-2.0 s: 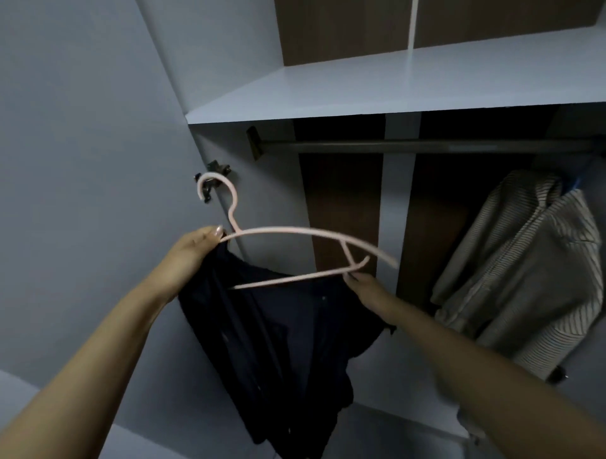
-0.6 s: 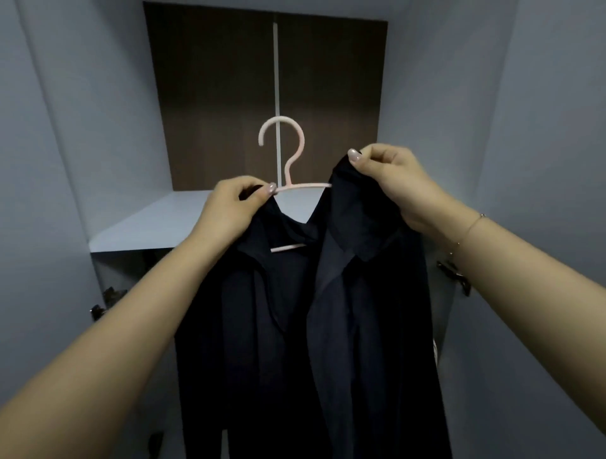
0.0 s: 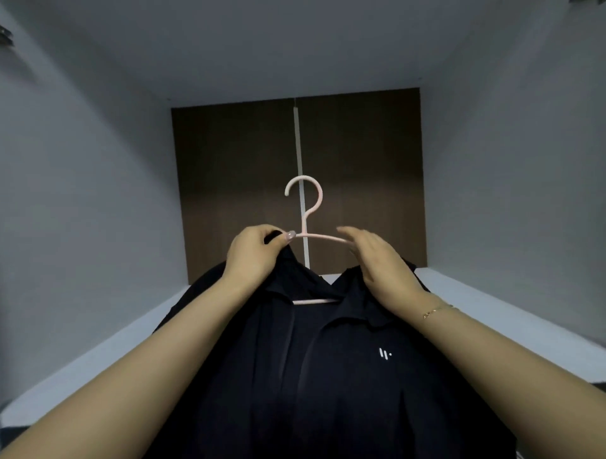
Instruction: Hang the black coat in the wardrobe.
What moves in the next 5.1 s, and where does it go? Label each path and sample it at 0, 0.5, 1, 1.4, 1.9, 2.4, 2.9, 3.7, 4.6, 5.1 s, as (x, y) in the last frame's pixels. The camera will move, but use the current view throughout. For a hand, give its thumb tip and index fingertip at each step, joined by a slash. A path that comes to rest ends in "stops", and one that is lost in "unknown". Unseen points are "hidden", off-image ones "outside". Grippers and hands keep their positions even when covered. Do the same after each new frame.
black zip-up coat: (317, 383) (323, 330) (333, 352) (336, 377) (335, 450) (335, 450) (335, 450) outside outside outside
pink plastic hanger: (305, 237) (309, 234) (315, 277) (312, 284) stops
left hand: (292, 229)/(291, 240) (305, 229)/(299, 239) (309, 272)/(307, 258) (317, 289)/(318, 258) outside/(303, 421) outside outside outside outside outside
right hand: (361, 257)/(338, 229) (352, 241)/(338, 234) (336, 274)/(334, 264) (344, 298)/(337, 271) outside/(359, 421) outside outside outside outside outside

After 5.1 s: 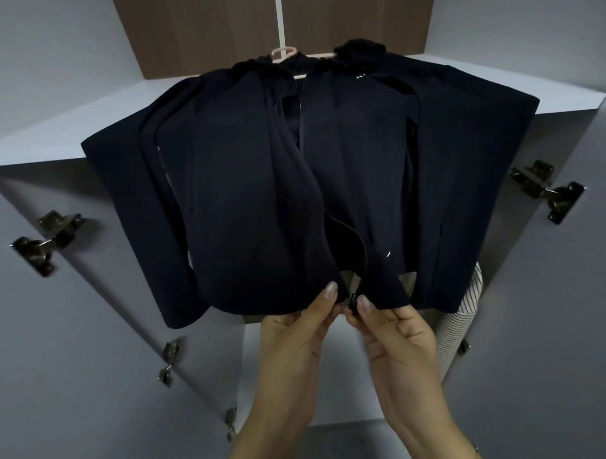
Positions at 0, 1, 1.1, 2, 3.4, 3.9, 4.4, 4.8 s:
left hand: (333, 290)/(339, 280) (336, 294)/(343, 293) (335, 293)/(341, 295) (341, 320)/(345, 324) (328, 285)/(337, 289) (339, 288)/(338, 286) (312, 242)/(311, 244) (322, 226)/(318, 228)
right hand: (366, 305)/(357, 285) (360, 305)/(358, 290) (361, 305)/(358, 296) (358, 307)/(356, 314) (347, 300)/(349, 320) (345, 304)/(337, 316) (336, 311)/(333, 337) (309, 255)/(337, 265)

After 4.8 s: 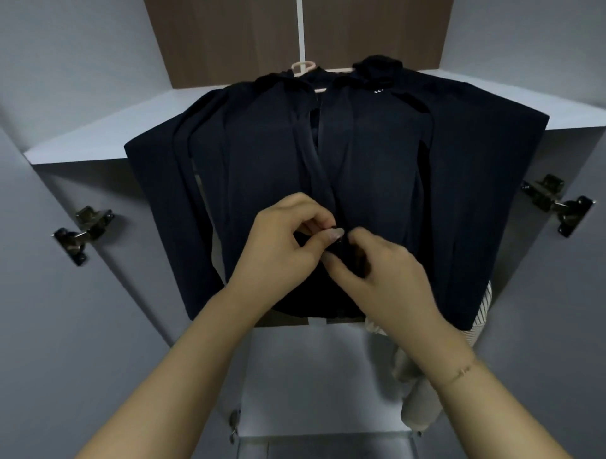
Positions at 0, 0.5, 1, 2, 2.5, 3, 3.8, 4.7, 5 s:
black zip-up coat: (327, 185) (335, 179) (332, 186) (330, 202) (328, 193) (320, 191) (327, 199) (322, 267) (317, 368)
pink plastic hanger: (306, 71) (306, 71) (306, 71) (306, 71) (306, 71) (306, 71) (306, 71) (347, 134) (361, 262)
left hand: (336, 228)/(332, 230) (336, 167)/(332, 171) (331, 101)/(326, 106) (312, 85)/(306, 93) (310, 77)/(307, 83) (313, 72)/(312, 75) (306, 92)/(296, 82) (287, 170)/(283, 162) (311, 292)/(313, 287)
right hand: (323, 255)/(349, 266) (330, 208)/(357, 231) (319, 159)/(359, 191) (316, 166)/(349, 174) (315, 117)/(335, 124) (307, 102)/(336, 107) (368, 92)/(378, 85) (351, 89)/(337, 137) (356, 204)/(355, 224)

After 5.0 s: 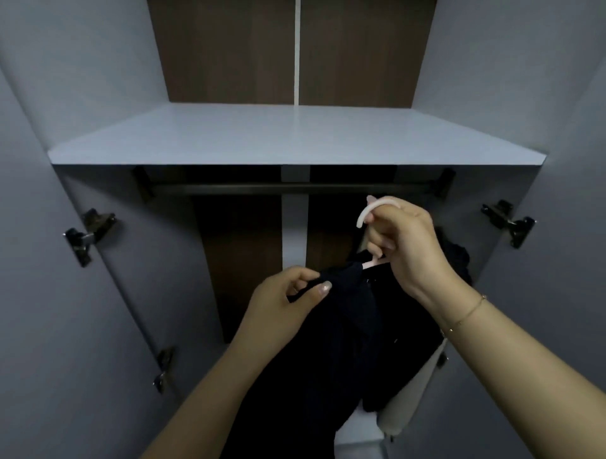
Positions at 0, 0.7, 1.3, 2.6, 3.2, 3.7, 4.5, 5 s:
black zip-up coat: (336, 350) (367, 407) (336, 390) (336, 382) (372, 330) (377, 286) (388, 293) (388, 293)
pink plastic hanger: (375, 257) (394, 348) (398, 345) (372, 288) (396, 227) (414, 202) (413, 217) hidden
left hand: (328, 286)/(326, 282) (327, 346)/(359, 359) (263, 336)/(265, 330) (328, 303)/(320, 313) (344, 245)/(347, 237) (342, 261)/(350, 250) (320, 342)/(301, 306) outside
right hand: (368, 210)/(370, 226) (400, 307)/(433, 319) (397, 311)/(425, 326) (415, 308)/(406, 295) (419, 251)/(420, 266) (412, 231)/(414, 240) (373, 355)/(372, 308) outside

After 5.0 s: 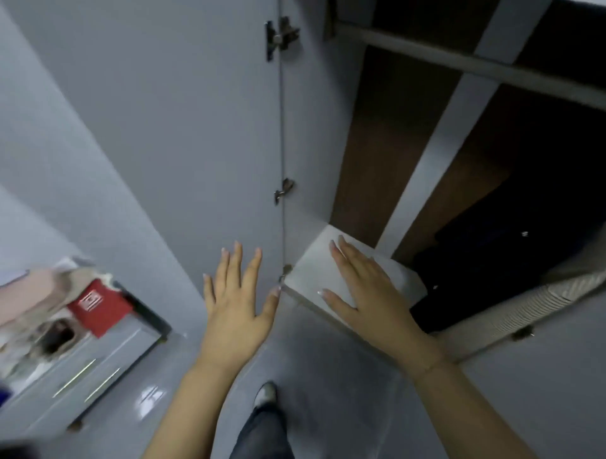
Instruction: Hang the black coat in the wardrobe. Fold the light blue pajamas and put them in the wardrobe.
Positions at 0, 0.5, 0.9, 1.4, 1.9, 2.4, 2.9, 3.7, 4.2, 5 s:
left hand: (275, 285)/(257, 245) outside unknown
right hand: (322, 288)/(332, 241) outside unknown

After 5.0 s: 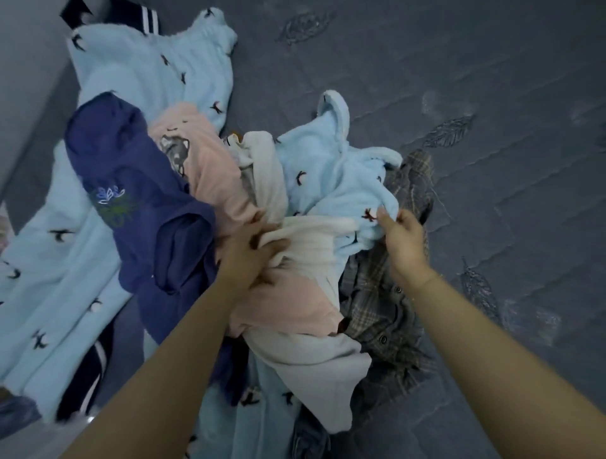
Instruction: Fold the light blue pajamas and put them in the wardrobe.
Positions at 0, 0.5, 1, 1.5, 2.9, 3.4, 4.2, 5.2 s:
bundle of purple, pink and white clothes: (223, 241) (226, 268) (189, 264) (197, 274) (458, 366) hidden hidden hidden
light blue pajama top: (327, 203) (349, 264) (316, 297) (315, 320) (445, 426) (427, 427) hidden hidden
left hand: (285, 238)/(279, 226) (325, 366)/(322, 295) (157, 240)/(166, 239) (266, 345)/(269, 321) outside/(596, 397) (558, 404)/(527, 396) unknown
right hand: (379, 207)/(378, 215) (448, 278)/(429, 259) (423, 346)/(417, 357) (405, 353)/(392, 336) outside outside unknown

